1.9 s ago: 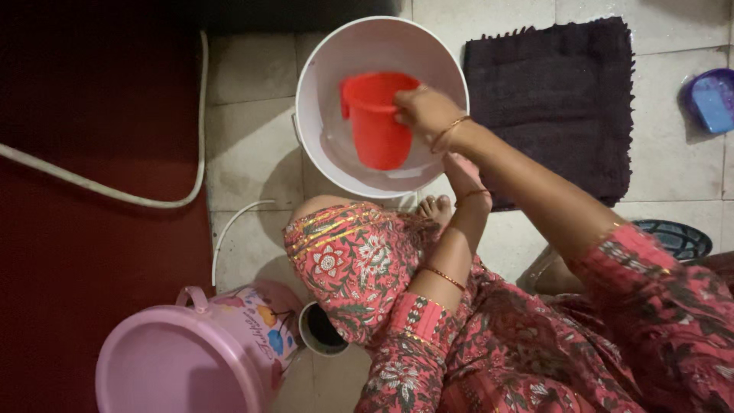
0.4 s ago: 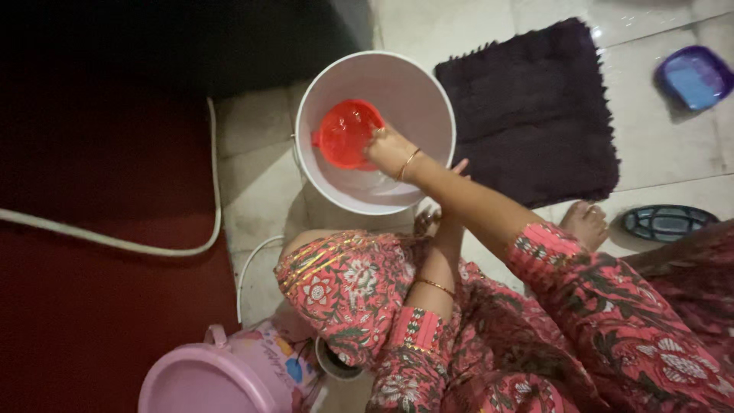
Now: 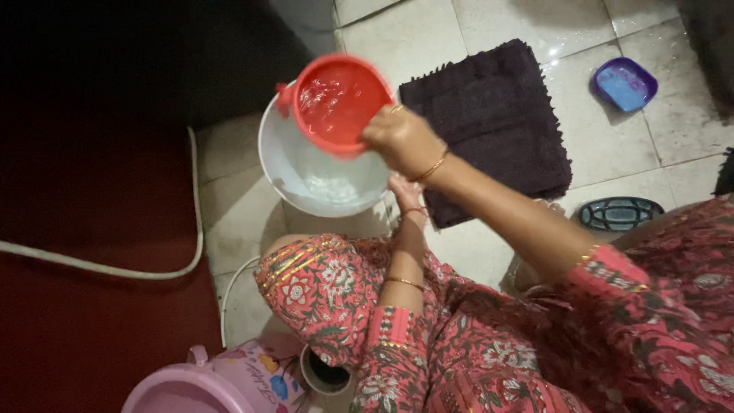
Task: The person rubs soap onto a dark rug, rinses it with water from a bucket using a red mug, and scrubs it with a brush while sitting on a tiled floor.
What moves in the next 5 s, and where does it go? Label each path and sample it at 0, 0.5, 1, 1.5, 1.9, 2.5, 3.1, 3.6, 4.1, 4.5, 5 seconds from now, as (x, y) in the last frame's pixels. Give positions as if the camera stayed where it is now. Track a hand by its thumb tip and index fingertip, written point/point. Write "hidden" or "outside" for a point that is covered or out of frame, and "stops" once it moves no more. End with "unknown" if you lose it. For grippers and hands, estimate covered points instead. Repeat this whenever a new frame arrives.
red plastic mug: (341, 106) (493, 91) (489, 176) (509, 152) (598, 143) (638, 155) (623, 157) stops
white plastic bucket: (326, 155) (303, 156) (297, 153) stops
blue soap bar: (622, 89) (622, 89) (622, 89) (622, 89) (622, 89) (622, 89) (622, 89) (622, 89) (622, 89) (590, 96) (533, 101)
left hand: (390, 169)/(401, 158) (344, 167)/(372, 156) (429, 161)/(434, 153) (440, 163)/(441, 155) (443, 166)/(438, 162) (466, 188)/(452, 172) (471, 198)/(432, 162) (474, 201)/(435, 163) (471, 209)/(436, 177) stops
right hand: (368, 145)/(368, 142) (495, 126)/(498, 125) (504, 196)/(497, 197) (519, 177)/(516, 177) (579, 155)/(581, 148) (601, 173)/(609, 161) (479, 140)/(508, 114) (464, 139)/(488, 108) (588, 95)/(607, 87) (575, 117)/(610, 82) (534, 114)/(549, 102)

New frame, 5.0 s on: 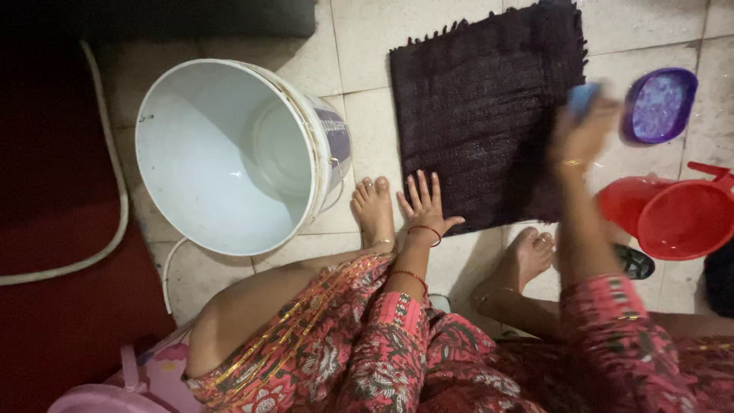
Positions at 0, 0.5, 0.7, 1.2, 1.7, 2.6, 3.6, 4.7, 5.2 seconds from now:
blue soap bar: (583, 99) (534, 94) (468, 112) (514, 50) (422, 75) (664, 106) stops
left hand: (463, 219)/(432, 173) (463, 219)/(431, 173) (462, 219)/(431, 173) (464, 219)/(433, 172) (462, 219)/(430, 172) (462, 222)/(431, 176) (465, 218)/(437, 172) (449, 189)/(439, 162) (449, 187)/(437, 159)
right hand: (576, 111)/(600, 99) (520, 106)/(532, 87) (471, 126)/(466, 107) (506, 63)/(513, 34) (430, 80)/(416, 62) (502, 97)/(535, 66) (481, 117)/(510, 78) (488, 86)/(525, 56) (493, 39)/(537, 5)

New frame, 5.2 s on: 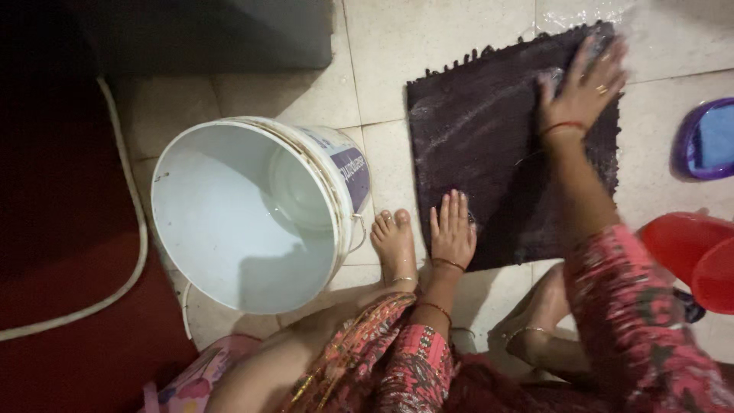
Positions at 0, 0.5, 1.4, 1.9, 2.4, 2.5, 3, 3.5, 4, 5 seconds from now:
left hand: (471, 224)/(460, 195) (471, 229)/(459, 197) (475, 231)/(462, 198) (474, 226)/(462, 194) (449, 206)/(438, 189) (435, 203)/(430, 189) (442, 206)/(442, 196) (487, 244)/(462, 196) (483, 240)/(458, 195) (485, 237)/(460, 192)
right hand: (525, 73)/(577, 37) (510, 105)/(547, 62) (408, 169)/(407, 124) (508, 166)/(535, 132) (494, 250)/(512, 216) (525, 233)/(561, 202) (445, 268)/(444, 240) (551, 200)/(600, 174) (506, 116)/(533, 71) (438, 100)/(465, 56)

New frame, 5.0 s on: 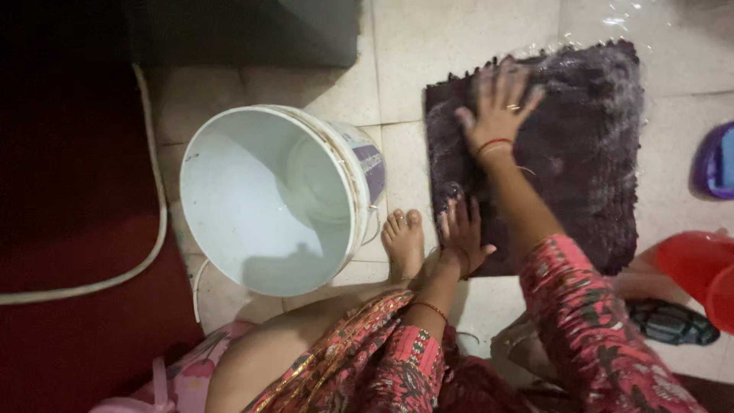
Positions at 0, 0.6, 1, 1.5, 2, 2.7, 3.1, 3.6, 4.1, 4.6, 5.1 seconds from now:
black and teal scrub brush: (672, 322) (672, 322) (672, 322) (672, 322) (672, 322) (672, 322) (672, 322) (672, 322) (672, 322) (680, 341) (624, 288)
left hand: (493, 246)/(471, 199) (494, 246)/(473, 199) (493, 248)/(472, 202) (496, 245)/(475, 198) (497, 244)/(476, 195) (494, 241)/(478, 213) (499, 255)/(489, 236) (512, 272)/(502, 248) (518, 279)/(509, 256) (516, 279)/(509, 256) (525, 284)/(515, 261)
right hand: (457, 108)/(487, 67) (552, 112)/(595, 76) (431, 172)/(433, 135) (505, 153)/(539, 128) (533, 176)/(552, 136) (523, 248)/(553, 216) (462, 274)/(469, 243) (537, 269)/(593, 237) (625, 281)/(627, 270) (669, 324)/outside (614, 295)/(666, 304)

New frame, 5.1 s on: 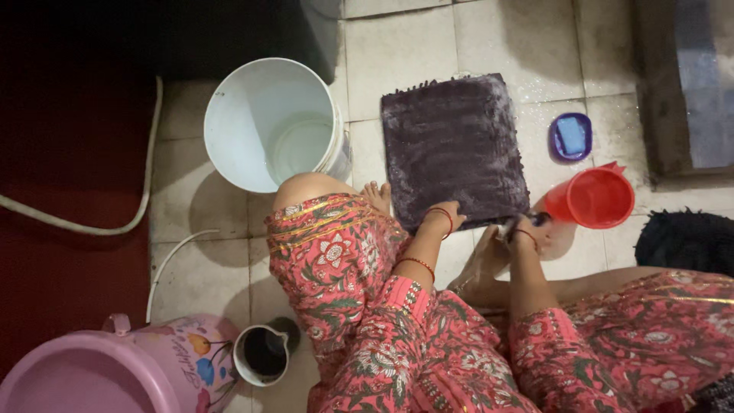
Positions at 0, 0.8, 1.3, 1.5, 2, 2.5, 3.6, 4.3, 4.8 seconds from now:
black and teal scrub brush: (529, 223) (453, 211) (448, 204) (445, 205) (438, 189) (516, 177) (460, 187) (463, 190) (532, 187)
left hand: (465, 218)/(456, 208) (434, 251)/(432, 222) (431, 253)/(430, 226) (430, 252)/(428, 227) (430, 251)/(428, 228) (432, 249)/(425, 225) (425, 219)/(419, 202) (425, 228)/(417, 204) (432, 231)/(417, 204)
right hand: (521, 214)/(552, 217) (453, 231)/(454, 198) (446, 222)/(448, 190) (447, 223)/(444, 189) (436, 201)/(450, 168) (493, 183)/(516, 157) (456, 200)/(464, 171) (457, 205)/(479, 168) (512, 195)/(553, 169)

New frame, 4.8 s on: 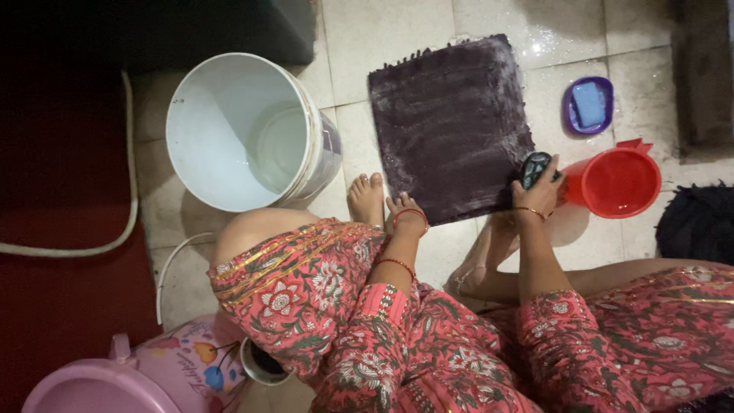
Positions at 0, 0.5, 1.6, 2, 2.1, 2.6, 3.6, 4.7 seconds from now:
black and teal scrub brush: (537, 171) (552, 172) (542, 174) (448, 180) (446, 183) (510, 171) (461, 190) (437, 216)
left hand: (426, 227)/(409, 199) (427, 228)/(413, 198) (424, 228)/(412, 200) (421, 228)/(410, 199) (422, 225)/(410, 198) (418, 221)/(411, 197) (417, 214)/(412, 198) (424, 207)/(419, 203)
right hand: (512, 185)/(558, 155) (529, 185)/(578, 159) (520, 177)/(568, 163) (442, 197)/(465, 161) (439, 199)/(458, 163) (489, 182)/(526, 158) (452, 207)/(474, 171) (423, 230)/(437, 208)

